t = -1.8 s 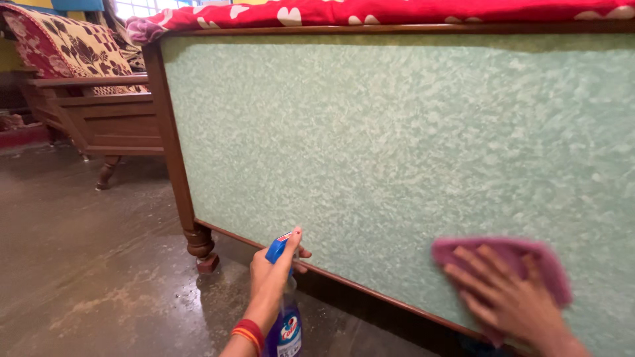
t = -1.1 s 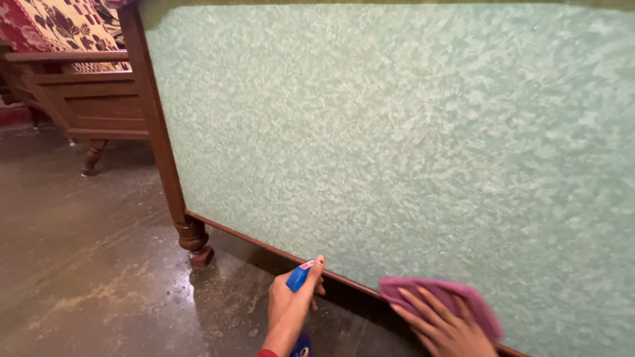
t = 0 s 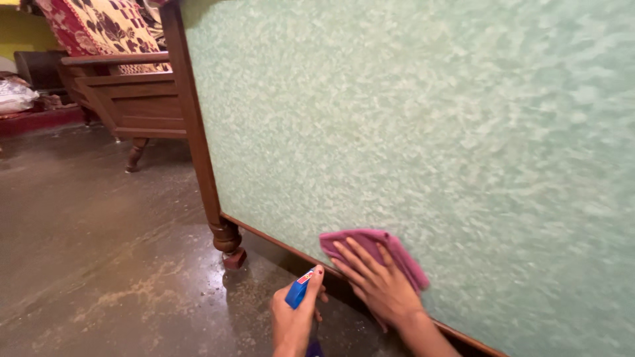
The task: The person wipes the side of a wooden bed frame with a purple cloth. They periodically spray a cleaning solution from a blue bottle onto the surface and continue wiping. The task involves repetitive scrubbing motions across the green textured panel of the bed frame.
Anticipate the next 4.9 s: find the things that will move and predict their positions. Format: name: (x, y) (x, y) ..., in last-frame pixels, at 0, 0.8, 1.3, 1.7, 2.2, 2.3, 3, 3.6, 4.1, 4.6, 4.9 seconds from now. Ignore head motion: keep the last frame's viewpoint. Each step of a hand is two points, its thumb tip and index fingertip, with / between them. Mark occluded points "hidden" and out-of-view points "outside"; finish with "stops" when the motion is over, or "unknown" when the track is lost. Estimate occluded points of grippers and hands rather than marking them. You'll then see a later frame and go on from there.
purple cloth: (375, 264) (476, 128) (290, 145) (291, 183) (233, 49) (241, 148) (229, 140) (299, 236) (504, 322) (333, 207) (419, 190)
blue spray bottle: (306, 322) (181, 184) (178, 128) (158, 158) (86, 107) (78, 111) (105, 169) (196, 277) (200, 299) hidden hidden
left hand: (320, 269)/(324, 285) (253, 100)/(263, 148) (202, 63)/(219, 91) (180, 79)/(193, 100) (134, 30)/(157, 59) (127, 33)/(153, 64) (154, 128)/(171, 142) (227, 271)/(220, 263) (224, 304)/(214, 286) (227, 201)/(206, 177) (381, 176)/(383, 141)
right hand: (353, 283)/(334, 252) (425, 177)/(400, 132) (264, 174)/(249, 140) (280, 209)/(252, 182) (209, 94)/(184, 56) (232, 184)/(202, 158) (208, 159)/(192, 129) (282, 255)/(270, 229) (469, 333)/(467, 301) (296, 214)/(293, 182) (391, 201)/(387, 166)

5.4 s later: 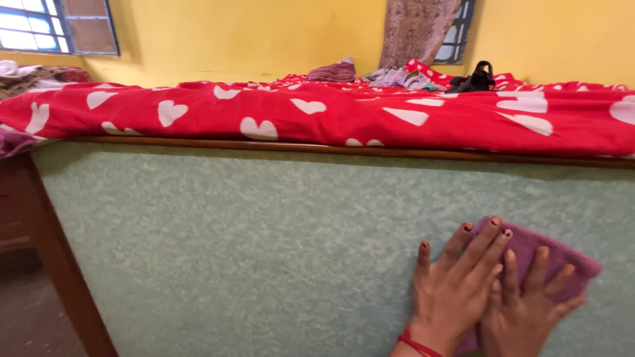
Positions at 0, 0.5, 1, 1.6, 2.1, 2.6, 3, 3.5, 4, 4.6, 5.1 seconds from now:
purple cloth: (530, 272) (247, 189) (149, 202) (387, 293) (414, 300) (245, 314) (166, 334) outside outside (227, 354) (182, 335)
left hand: (496, 263)/(503, 226) (226, 186)/(211, 150) (138, 218)/(119, 186) (374, 306)/(365, 273) (395, 312)/(394, 283) (221, 320)/(222, 293) (155, 347)/(143, 321) outside outside/(418, 353) outside/(198, 340) (183, 348)/(157, 317)
right hand: (493, 280)/(509, 252) (227, 199)/(227, 164) (132, 221)/(117, 187) (375, 303)/(376, 277) (394, 328)/(401, 290) (226, 328)/(230, 300) (158, 352)/(149, 321) outside outside outside/(209, 347) (188, 348)/(166, 319)

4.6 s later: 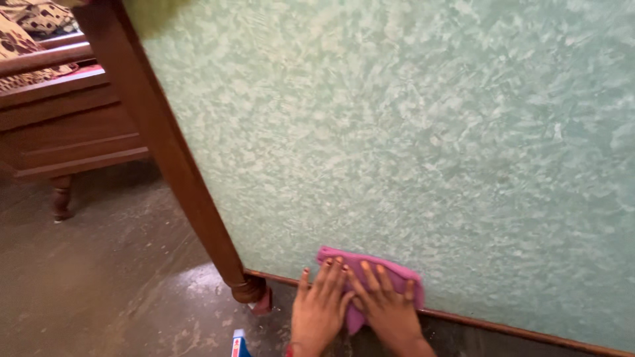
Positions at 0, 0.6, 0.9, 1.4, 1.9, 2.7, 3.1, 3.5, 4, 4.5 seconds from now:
purple cloth: (370, 282) (332, 261) (539, 251) outside (321, 102) (432, 254) (560, 182) (393, 201) (320, 276) (471, 239)
left hand: (350, 294)/(341, 266) (331, 273)/(302, 242) (530, 275)/(512, 229) outside (294, 120)/(276, 61) (420, 265)/(395, 235) (516, 196)/(516, 151) (357, 214)/(348, 176) (322, 261)/(294, 241) (455, 249)/(426, 216)
right hand: (356, 300)/(349, 273) (341, 274)/(318, 244) (535, 281)/(538, 244) outside (297, 125)/(291, 70) (426, 279)/(417, 247) (516, 221)/(525, 171) (369, 228)/(361, 190) (318, 296)/(301, 270) (474, 276)/(458, 238)

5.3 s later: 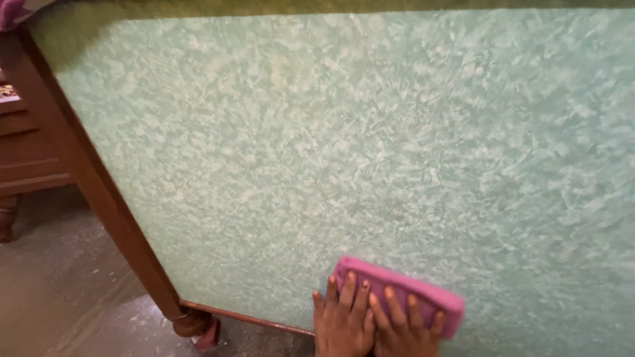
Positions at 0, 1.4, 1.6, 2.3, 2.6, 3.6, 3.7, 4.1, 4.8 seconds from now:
purple cloth: (397, 296) (455, 231) (410, 290) (418, 195) (409, 247) (363, 309) (364, 288) (436, 188) (351, 312)
left hand: (370, 310)/(363, 282) (424, 252)/(408, 217) (392, 305)/(374, 276) (396, 213)/(364, 168) (390, 262)/(373, 227) (359, 317)/(333, 288) (361, 295)/(333, 264) (421, 207)/(393, 152) (343, 322)/(326, 300)
right hand: (372, 320)/(374, 296) (438, 258)/(448, 230) (401, 313)/(408, 289) (409, 226)/(411, 181) (396, 266)/(403, 235) (368, 332)/(361, 301) (372, 316)/(365, 278) (431, 219)/(442, 169) (348, 329)/(346, 304)

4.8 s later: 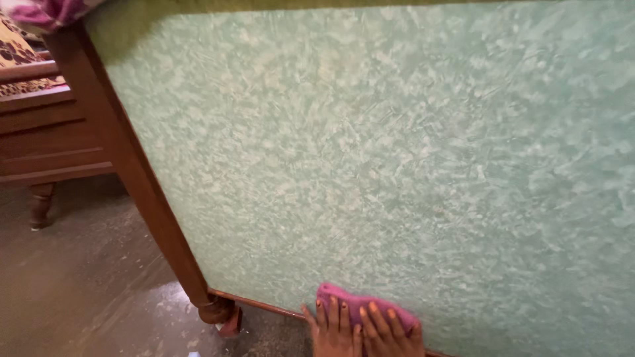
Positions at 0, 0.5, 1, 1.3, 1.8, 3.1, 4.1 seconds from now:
purple cloth: (367, 315) (400, 287) (495, 245) (437, 294) (417, 335) (404, 314) (469, 202)
left hand: (359, 325)/(342, 302) (389, 296)/(367, 263) (469, 258)/(466, 219) (419, 304)/(415, 281) (399, 340)/(398, 317) (391, 324)/(387, 300) (442, 220)/(439, 179)
right hand: (364, 332)/(363, 307) (405, 310)/(401, 277) (477, 250)/(488, 215) (426, 301)/(431, 276) (403, 337)/(408, 319) (395, 335)/(399, 309) (452, 233)/(460, 190)

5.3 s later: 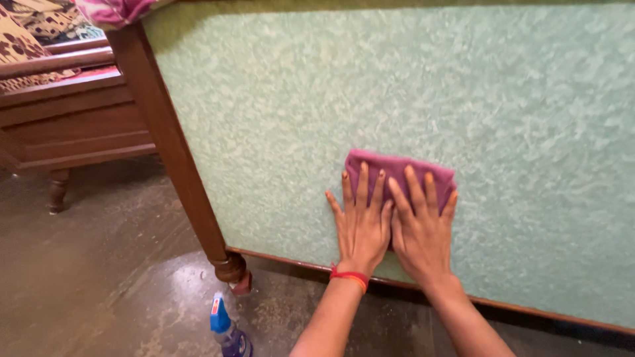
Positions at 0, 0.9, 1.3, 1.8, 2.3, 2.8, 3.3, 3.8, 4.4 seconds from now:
purple cloth: (399, 188) (348, 260) (355, 248) (479, 115) outside outside (428, 205) (395, 211) (524, 279)
left hand: (390, 203)/(381, 171) (342, 272)/(333, 251) (350, 257)/(337, 233) (459, 141)/(453, 93) outside (600, 266)/(633, 241) (392, 221)/(396, 194) (386, 225)/(374, 195) (501, 295)/(512, 270)
right hand: (394, 211)/(391, 180) (345, 274)/(340, 256) (362, 267)/(351, 242) (468, 146)/(474, 100) outside (625, 255)/outside (409, 211)/(422, 183) (394, 222)/(395, 192) (509, 294)/(528, 269)

